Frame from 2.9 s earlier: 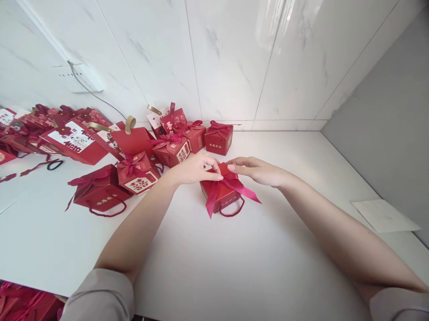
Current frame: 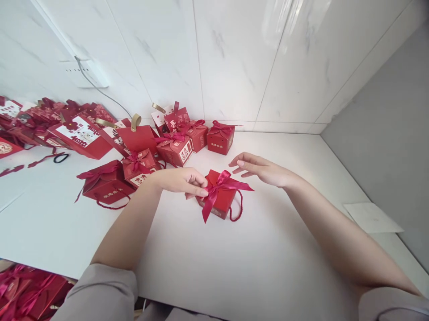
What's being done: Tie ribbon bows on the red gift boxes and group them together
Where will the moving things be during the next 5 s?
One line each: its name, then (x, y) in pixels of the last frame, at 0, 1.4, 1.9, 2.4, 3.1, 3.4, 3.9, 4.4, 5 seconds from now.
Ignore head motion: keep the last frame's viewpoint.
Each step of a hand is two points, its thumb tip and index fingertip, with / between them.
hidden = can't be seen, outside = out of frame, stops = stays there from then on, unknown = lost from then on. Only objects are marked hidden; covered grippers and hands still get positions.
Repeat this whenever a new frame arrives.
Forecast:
red gift box with ribbon bow: (217, 194) (226, 214) (226, 216) (223, 215) (233, 201) (233, 198) stops
left hand: (210, 196)/(196, 199) (208, 202)/(200, 211) (206, 209)/(199, 217) (202, 205)/(202, 215) (212, 202)/(212, 209) (215, 201)/(211, 210) (214, 191)/(210, 201) (218, 189)/(209, 202) (217, 191)/(205, 200)
right hand: (237, 162)/(233, 167) (255, 219)/(258, 237) (260, 222)/(265, 235) (269, 216)/(268, 209) (232, 232)/(220, 222) (232, 227)/(224, 225) (258, 229)/(250, 226) (245, 175)/(239, 185) (242, 194)/(250, 203)

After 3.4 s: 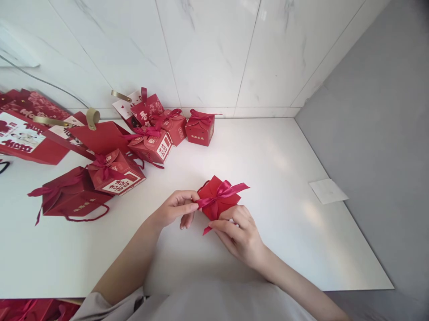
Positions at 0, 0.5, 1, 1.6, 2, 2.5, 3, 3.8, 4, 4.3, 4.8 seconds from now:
left hand: (199, 204)/(197, 211) (198, 194)/(195, 203) (202, 192)/(194, 205) (201, 192)/(190, 203) (200, 195)/(189, 205) (200, 191)/(190, 204) (201, 190)/(188, 205) (200, 196)/(184, 209) (201, 188)/(193, 200) (218, 192)/(198, 187) (223, 196)/(204, 186)
right hand: (218, 226)/(211, 227) (241, 224)/(235, 223) (226, 176)/(222, 184) (225, 195)/(233, 202) (226, 196)/(234, 202) (228, 192)/(228, 202) (226, 190)/(231, 203) (228, 194)/(235, 206) (224, 187)/(237, 201) (217, 167)/(218, 186) (223, 163)/(232, 184)

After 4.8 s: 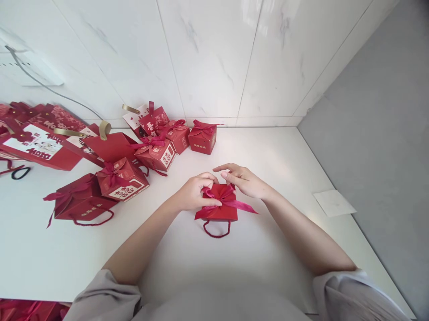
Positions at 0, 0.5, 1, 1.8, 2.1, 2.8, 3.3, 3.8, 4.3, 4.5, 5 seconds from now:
left hand: (222, 206)/(204, 195) (212, 186)/(204, 193) (213, 210)/(213, 189) (206, 192)/(199, 194) (205, 192)/(199, 196) (204, 192)/(196, 198) (203, 193)/(197, 198) (204, 190)/(197, 197) (201, 190)/(194, 197) (201, 192)/(194, 197) (212, 186)/(210, 187)
right hand: (222, 173)/(232, 194) (228, 175)/(216, 182) (225, 177)/(220, 188) (234, 181)/(230, 178) (242, 201)/(252, 205) (235, 203)/(240, 209) (238, 204)/(244, 207) (233, 210)/(247, 208) (236, 209)/(243, 210) (243, 209)/(252, 211) (230, 181)/(228, 184)

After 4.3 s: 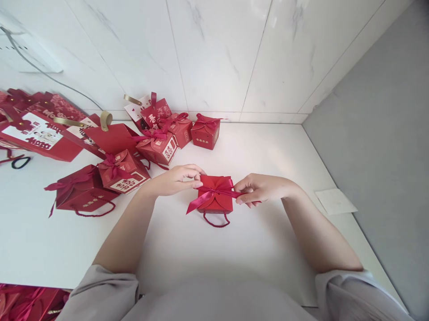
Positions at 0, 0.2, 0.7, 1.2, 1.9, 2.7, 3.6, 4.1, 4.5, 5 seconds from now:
left hand: (204, 184)/(196, 190) (204, 185)/(196, 191) (215, 180)/(212, 181) (217, 193)/(216, 193) (218, 200)/(218, 200) (220, 197)/(219, 198) (208, 186)/(200, 193) (209, 188)/(200, 193) (211, 187)/(202, 194) (211, 187)/(198, 194)
right hand: (238, 203)/(245, 205) (245, 204)/(254, 206) (233, 176)/(231, 179) (228, 187)/(231, 193) (225, 183)/(232, 193) (226, 184)/(237, 189) (229, 189)/(234, 196) (235, 176)/(234, 180) (237, 197)/(242, 205) (239, 202)/(238, 209)

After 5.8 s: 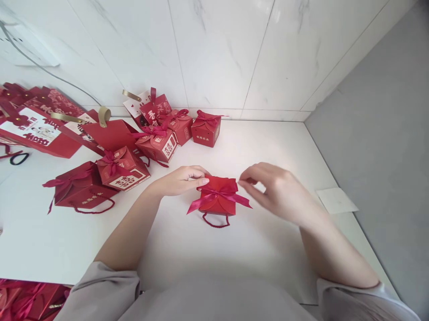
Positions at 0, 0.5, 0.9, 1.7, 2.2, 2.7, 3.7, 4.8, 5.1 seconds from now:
left hand: (210, 180)/(207, 190) (206, 178)/(198, 188) (205, 179)/(204, 188) (204, 185)/(193, 193) (204, 185)/(199, 193) (202, 192)/(196, 197) (201, 190)/(196, 193) stops
right hand: (243, 182)/(241, 185) (207, 232)/(192, 213) (245, 240)/(219, 236) (207, 215)/(199, 215) (218, 219)/(219, 227) (228, 184)/(225, 182) (234, 191)/(241, 195) (230, 192)/(234, 197) (232, 192)/(235, 197)

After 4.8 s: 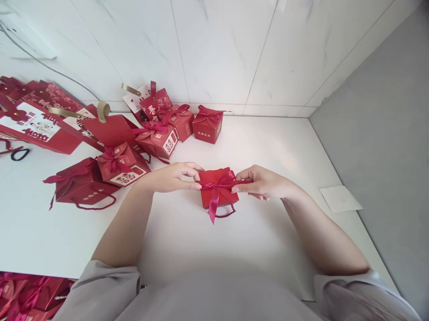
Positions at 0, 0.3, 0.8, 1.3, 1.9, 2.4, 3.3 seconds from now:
left hand: (204, 187)/(197, 191) (204, 186)/(198, 189) (202, 187)/(199, 188) (205, 180)/(202, 185) (206, 180)/(200, 188) (209, 173)/(208, 175) (225, 216)/(230, 170)
right hand: (232, 189)/(236, 194) (234, 190)/(237, 195) (236, 190)/(244, 194) (242, 175)/(234, 171) (232, 184)/(239, 189) (234, 182)/(240, 188) (239, 157)/(229, 169)

